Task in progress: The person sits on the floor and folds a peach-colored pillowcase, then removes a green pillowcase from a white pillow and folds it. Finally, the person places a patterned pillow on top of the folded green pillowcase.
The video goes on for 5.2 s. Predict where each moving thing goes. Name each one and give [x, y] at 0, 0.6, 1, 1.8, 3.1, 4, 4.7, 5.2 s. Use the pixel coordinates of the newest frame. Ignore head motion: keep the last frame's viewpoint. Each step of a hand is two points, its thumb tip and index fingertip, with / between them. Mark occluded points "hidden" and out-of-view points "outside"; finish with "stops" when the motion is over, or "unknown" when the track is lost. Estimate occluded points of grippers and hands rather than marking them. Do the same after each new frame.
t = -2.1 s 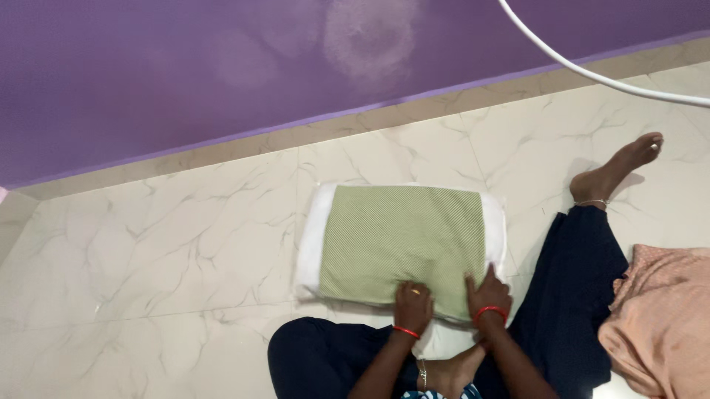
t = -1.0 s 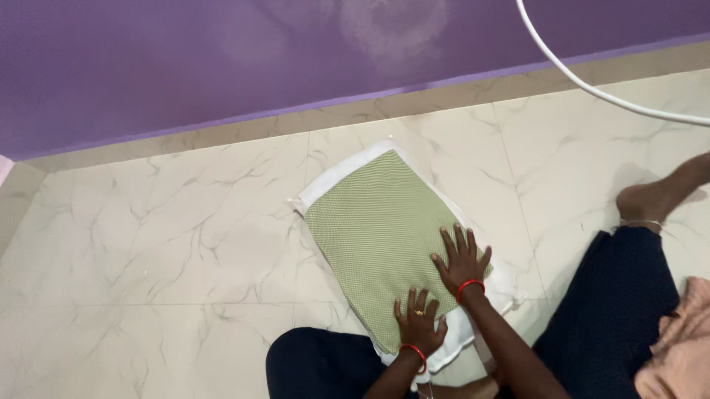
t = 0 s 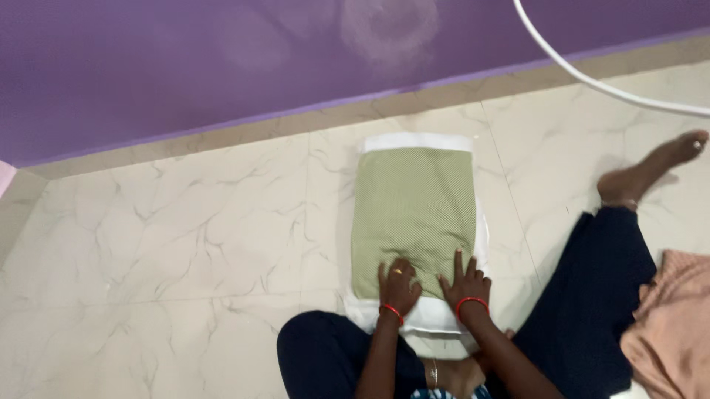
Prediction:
white pillow with green checked cover: [415, 231] [423, 223] [422, 220] [425, 209] [426, 234] [427, 242] [428, 253] [430, 251]
left hand: [417, 285]/[413, 275] [410, 265]/[394, 247] [412, 266]/[394, 249] [406, 255]/[393, 232] [345, 276]/[342, 276] [350, 268]/[341, 274] [347, 268]/[343, 282] [419, 261]/[401, 239]
right hand: [440, 277]/[460, 249] [423, 300]/[416, 292] [452, 229]/[454, 220] [447, 205]/[459, 185] [511, 277]/[512, 273] [514, 260]/[512, 254] [518, 265]/[517, 268] [473, 256]/[492, 238]

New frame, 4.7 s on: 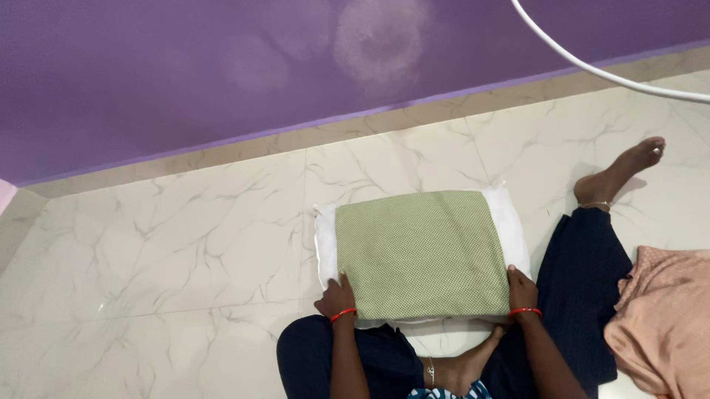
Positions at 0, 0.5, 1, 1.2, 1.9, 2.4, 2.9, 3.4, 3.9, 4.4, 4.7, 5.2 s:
white pillow with green checked cover: [422, 255] [424, 253] [428, 256] [428, 255] [427, 253] [423, 264] [424, 261] [422, 261] [420, 263] [427, 242] [425, 233] [428, 232]
left hand: [343, 274]/[339, 289] [414, 262]/[395, 242] [427, 248]/[412, 224] [428, 248]/[413, 225] [426, 272]/[415, 247] [424, 298]/[411, 272] [370, 263]/[351, 245] [321, 262]/[325, 271] [321, 262]/[326, 274] [336, 269]/[336, 261] [389, 267]/[378, 254] [389, 260]/[375, 241]
right hand: [509, 262]/[508, 266] [465, 255]/[482, 238] [462, 234]/[470, 214] [461, 233]/[469, 212] [465, 247]/[473, 225] [480, 275]/[520, 259] [486, 266]/[530, 251] [495, 265]/[517, 274] [493, 267]/[530, 273] [496, 281]/[491, 295] [427, 303]/[406, 315] [449, 255]/[438, 273]

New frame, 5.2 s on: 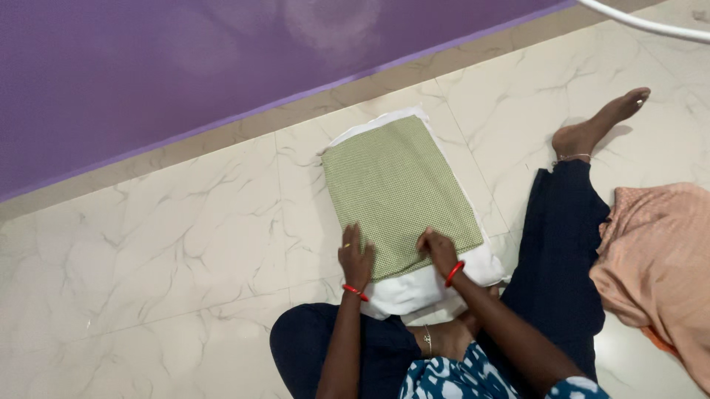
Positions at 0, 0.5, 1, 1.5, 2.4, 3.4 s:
white pillow with green checked cover: [406, 208] [400, 204] [399, 208] [407, 219] [412, 219] [654, 212]
red patterned pillow: hidden hidden hidden [30, 379] [228, 269] [255, 249]
left hand: [371, 240]/[355, 223] [410, 229]/[399, 205] [410, 232]/[399, 209] [409, 258]/[401, 233] [305, 257]/[293, 256] [311, 237]/[289, 261]
right hand: [429, 228]/[420, 248] [424, 210]/[434, 191] [425, 220]/[437, 197] [453, 239]/[475, 241] [447, 256]/[459, 258] [520, 221]/[532, 216]

